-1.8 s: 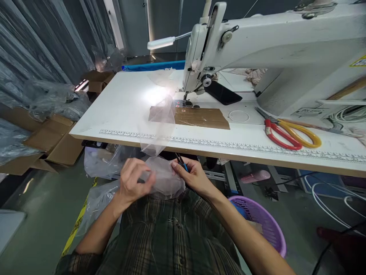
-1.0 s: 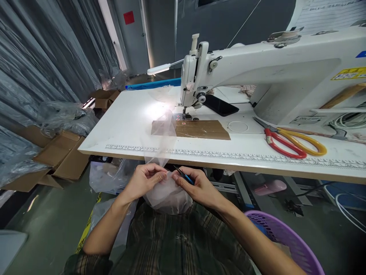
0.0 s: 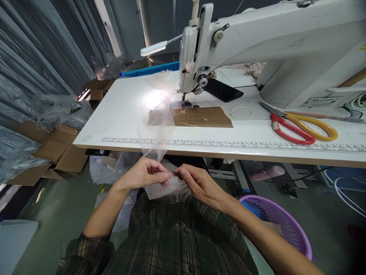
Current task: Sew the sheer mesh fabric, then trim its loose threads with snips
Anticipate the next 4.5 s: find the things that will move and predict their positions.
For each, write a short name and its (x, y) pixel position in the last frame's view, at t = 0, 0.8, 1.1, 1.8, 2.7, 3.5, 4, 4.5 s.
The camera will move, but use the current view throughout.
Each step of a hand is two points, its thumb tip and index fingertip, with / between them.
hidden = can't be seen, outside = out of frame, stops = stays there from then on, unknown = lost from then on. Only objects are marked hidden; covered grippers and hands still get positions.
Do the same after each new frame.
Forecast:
blue-handled thread snips: (177, 173) (180, 173) (195, 191) (195, 170) (179, 171) (181, 200) (158, 176) (158, 173)
sheer pale pink mesh fabric: (165, 179) (166, 181) (166, 184) (167, 171) (157, 172) (159, 184) (152, 185) (152, 185)
left hand: (173, 176)/(169, 180) (172, 178)/(170, 182) (165, 206)/(172, 187) (182, 199)/(182, 173) (160, 193)/(156, 204) (156, 182)/(153, 182) (150, 177)/(155, 178) (153, 176)/(159, 178)
right hand: (179, 169)/(181, 183) (176, 170)/(181, 181) (180, 189)/(186, 196) (182, 166)/(182, 168) (162, 178)/(171, 173) (164, 202)/(166, 208) (156, 170)/(159, 183) (156, 169)/(160, 180)

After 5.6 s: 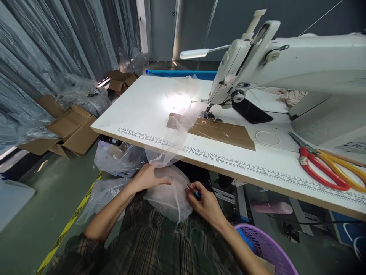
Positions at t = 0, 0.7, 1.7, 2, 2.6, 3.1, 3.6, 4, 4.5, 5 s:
blue-handled thread snips: (195, 192) (181, 162) (184, 207) (177, 180) (170, 176) (179, 189) (202, 194) (211, 184) (187, 179) (186, 196)
sheer pale pink mesh fabric: (169, 183) (168, 175) (169, 187) (169, 187) (164, 188) (167, 188) (173, 186) (173, 175) (171, 178) (168, 184)
left hand: (171, 181)/(166, 167) (162, 184)/(161, 178) (173, 182)/(172, 184) (169, 181)/(167, 180) (164, 176)/(166, 180) (169, 177)/(171, 180) (183, 202)/(180, 183) (169, 164)/(168, 166) (177, 211)/(175, 197) (176, 180)/(173, 183)
right hand: (185, 188)/(190, 192) (171, 158)/(172, 172) (176, 208)/(171, 209) (178, 180)/(174, 189) (170, 172)/(171, 185) (168, 187)/(171, 189) (190, 188)/(195, 191) (196, 174)/(197, 180) (171, 177)/(175, 185) (175, 194)/(172, 197)

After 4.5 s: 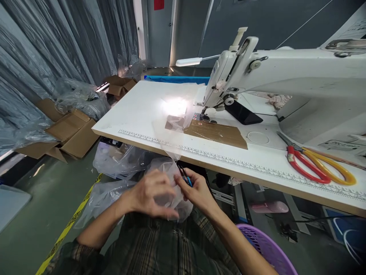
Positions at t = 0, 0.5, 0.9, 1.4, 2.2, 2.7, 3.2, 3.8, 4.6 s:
blue-handled thread snips: (185, 176) (185, 193) (175, 175) (173, 171) (193, 193) (193, 184) (197, 174) (194, 172) (188, 185)
sheer pale pink mesh fabric: (170, 176) (167, 183) (167, 183) (167, 183) (171, 186) (171, 177) (174, 171) (172, 165) (168, 183)
left hand: (176, 207)/(174, 194) (175, 178)/(172, 181) (169, 174)/(171, 175) (168, 173)/(170, 175) (178, 183)/(180, 174) (177, 196)/(183, 186) (176, 164)/(174, 167) (160, 176)/(160, 178) (171, 176)/(173, 177)
right hand: (171, 175)/(174, 183) (175, 192)/(171, 195) (178, 171)/(179, 185) (174, 169)/(178, 182) (183, 190)/(188, 195) (189, 185)/(188, 185) (185, 166)/(178, 167) (179, 168)/(178, 174) (178, 184)/(176, 188)

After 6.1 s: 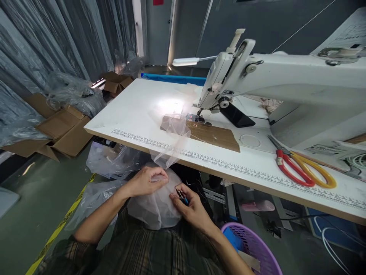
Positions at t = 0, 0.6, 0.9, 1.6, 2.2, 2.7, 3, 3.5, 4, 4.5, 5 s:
blue-handled thread snips: (182, 196) (205, 186) (190, 183) (175, 191) (167, 175) (166, 174) (165, 173) (188, 192) (192, 195) (178, 170) (197, 184)
sheer pale pink mesh fabric: (160, 188) (169, 174) (165, 176) (159, 181) (160, 182) (158, 183) (158, 183) (160, 186) (164, 186) (160, 178) (164, 183)
left hand: (167, 181)/(167, 180) (170, 160)/(168, 162) (149, 195)/(156, 199) (170, 176)/(169, 180) (162, 175)/(165, 178) (162, 173)/(164, 177) (162, 175)/(163, 180) (169, 178)/(170, 181) (161, 181)/(161, 182) (166, 154)/(169, 156) (170, 173)/(167, 178)
right hand: (170, 192)/(175, 198) (192, 176)/(192, 182) (175, 178)/(176, 191) (166, 190)/(167, 200) (169, 172)/(174, 186) (168, 171)/(169, 184) (165, 172)/(168, 185) (174, 193)/(175, 189) (180, 194)/(182, 191) (162, 164)/(161, 165) (179, 178)/(178, 181)

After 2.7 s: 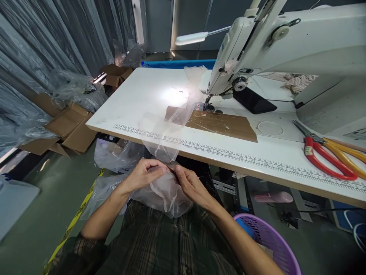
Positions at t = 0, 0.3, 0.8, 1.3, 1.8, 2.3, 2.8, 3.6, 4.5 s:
blue-handled thread snips: (172, 170) (171, 169) (196, 188) (201, 190) (185, 164) (208, 180) (205, 178) (183, 176) (190, 177)
sheer pale pink mesh fabric: (164, 179) (164, 180) (167, 182) (170, 181) (166, 173) (170, 180) (171, 183) (169, 183) (168, 182)
left hand: (167, 169)/(170, 172) (168, 171)/(169, 176) (176, 173)/(177, 176) (167, 177)/(168, 178) (171, 148)/(175, 150) (176, 170)/(173, 175) (183, 174)/(179, 175) (178, 174)/(177, 177) (172, 168)/(174, 171)
right hand: (174, 166)/(175, 180) (171, 167)/(175, 180) (181, 189)/(183, 185) (188, 189)/(190, 186) (167, 159)/(167, 159) (187, 174)/(186, 177) (183, 173)/(183, 177) (183, 173)/(186, 186) (173, 178)/(176, 178)

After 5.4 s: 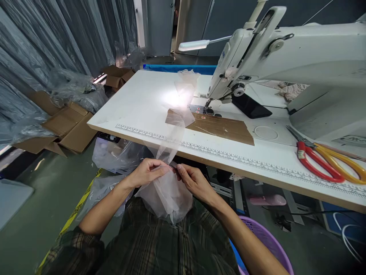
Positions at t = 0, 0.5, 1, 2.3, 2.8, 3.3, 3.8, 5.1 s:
blue-handled thread snips: (176, 170) (173, 168) (195, 193) (180, 218) (176, 172) (169, 172) (169, 173) (188, 174)
sheer pale pink mesh fabric: (168, 180) (167, 181) (172, 182) (168, 179) (167, 183) (165, 185) (164, 185) (169, 170)
left hand: (170, 169)/(174, 172) (167, 167)/(168, 172) (173, 178)/(176, 172) (168, 172)/(173, 167) (167, 175)/(170, 174) (165, 173)/(168, 176) (166, 172)/(165, 177) (171, 199)/(170, 202)
right hand: (176, 165)/(180, 179) (173, 165)/(174, 177) (181, 190)/(187, 193) (172, 223)/(171, 223) (179, 169)/(174, 181) (169, 170)/(172, 184) (168, 170)/(171, 183) (174, 169)/(179, 184)

